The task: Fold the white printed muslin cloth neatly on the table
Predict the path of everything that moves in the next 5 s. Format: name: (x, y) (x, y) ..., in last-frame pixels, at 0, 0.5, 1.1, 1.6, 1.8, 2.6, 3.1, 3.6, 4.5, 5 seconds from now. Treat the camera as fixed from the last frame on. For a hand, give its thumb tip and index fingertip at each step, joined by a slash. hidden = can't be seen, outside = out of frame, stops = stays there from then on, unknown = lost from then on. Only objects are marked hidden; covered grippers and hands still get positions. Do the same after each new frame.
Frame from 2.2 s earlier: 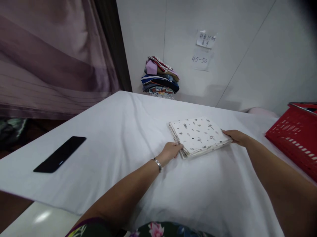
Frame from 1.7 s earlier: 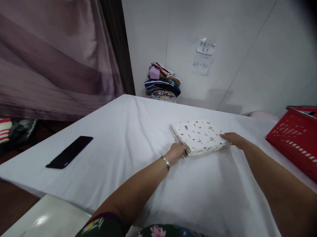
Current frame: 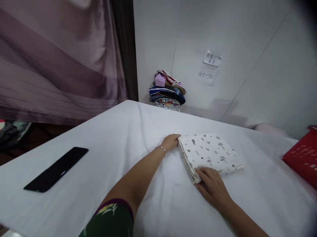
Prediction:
left hand: (177, 141)/(181, 136) (176, 138)/(181, 136) (181, 143)/(184, 144) (180, 142)/(179, 144) (178, 144)/(180, 145) (175, 139)/(178, 133) (176, 138)/(181, 137) (181, 139)/(186, 136) (202, 168)/(205, 162) (206, 173)/(206, 163)
right hand: (198, 183)/(195, 171) (199, 182)/(194, 172) (199, 183)/(195, 170) (201, 184)/(196, 171) (201, 184)/(196, 171) (202, 182)/(194, 173) (201, 182)/(194, 172) (202, 182)/(195, 171) (214, 170)/(207, 165) (223, 157)/(221, 154)

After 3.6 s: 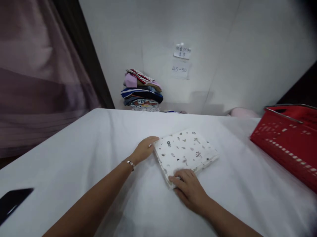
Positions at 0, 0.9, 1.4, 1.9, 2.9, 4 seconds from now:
white printed muslin cloth: (186, 153) (185, 154) (181, 152) (186, 156) (191, 170) (196, 171)
left hand: (155, 145)/(161, 140) (178, 173)/(182, 165) (181, 178)/(182, 166) (181, 183)/(182, 170) (187, 164)/(176, 149) (169, 172)/(160, 159)
right hand: (178, 188)/(170, 179) (189, 172)/(181, 169) (199, 154)/(198, 150) (205, 150)/(211, 146) (193, 157)/(195, 147) (218, 167)/(222, 152)

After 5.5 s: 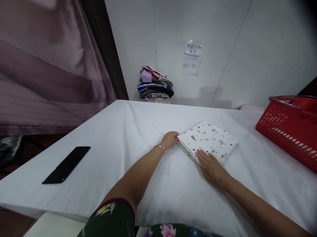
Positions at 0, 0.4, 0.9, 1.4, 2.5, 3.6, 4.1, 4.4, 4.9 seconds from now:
left hand: (177, 140)/(181, 139) (178, 139)/(180, 139) (178, 139)/(177, 140) (180, 139)/(177, 141) (176, 138)/(179, 133) (190, 143)/(190, 136) stops
right hand: (204, 166)/(195, 153) (205, 167)/(194, 154) (204, 166)/(195, 154) (205, 166)/(195, 154) (204, 166)/(194, 153) (204, 167)/(194, 154) (200, 161)/(194, 148) (196, 128)/(198, 121) (198, 129)/(200, 124)

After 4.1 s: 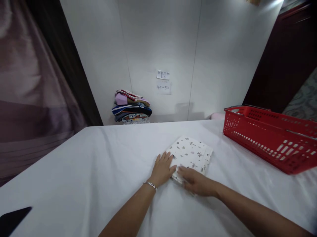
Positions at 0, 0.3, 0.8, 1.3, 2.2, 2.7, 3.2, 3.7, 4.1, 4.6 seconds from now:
white printed muslin cloth: (190, 156) (189, 165) (189, 164) (188, 162) stops
left hand: (175, 166)/(174, 156) (174, 166)/(174, 156) (174, 166)/(173, 156) (174, 165)/(173, 156) (169, 164)/(164, 159) (177, 167)/(174, 158) stops
right hand: (184, 183)/(177, 168) (176, 145)/(177, 138) (179, 145)/(180, 140) (195, 148)/(196, 142) (201, 148)/(201, 140) (189, 173)/(191, 161) (196, 156)/(196, 149) (199, 145)/(201, 147) (198, 145)/(200, 147) (201, 144)/(201, 146)

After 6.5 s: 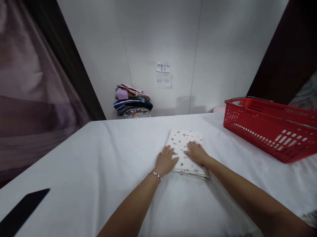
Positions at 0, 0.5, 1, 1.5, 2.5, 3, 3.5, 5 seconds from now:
white printed muslin cloth: (186, 152) (185, 153) (174, 144) stops
left hand: (177, 158)/(174, 149) (171, 147)/(166, 148) (161, 143)/(156, 144) (177, 154)/(177, 152) (192, 158)/(191, 157) (190, 154)/(190, 158) (192, 159)/(192, 160) (191, 160)/(193, 160)
right hand: (185, 152)/(187, 145) (197, 146)/(201, 138) (184, 138)/(187, 130) (196, 152)/(195, 152) (194, 159)/(196, 160) (194, 159)/(195, 160) (195, 159)/(198, 162) (196, 160)/(198, 164)

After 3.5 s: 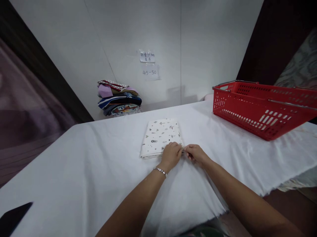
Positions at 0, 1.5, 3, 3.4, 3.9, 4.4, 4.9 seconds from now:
left hand: (181, 150)/(182, 151) (181, 151)/(182, 150) (145, 153)/(148, 149) (154, 150)/(154, 143) (154, 150)/(153, 143) (157, 137)/(154, 132) (150, 131)/(147, 130)
right hand: (184, 150)/(187, 152) (185, 150)/(188, 154) (184, 155)/(176, 152) (167, 150)/(164, 143) (162, 134)/(168, 128) (163, 128)/(169, 122) (166, 129)/(171, 124)

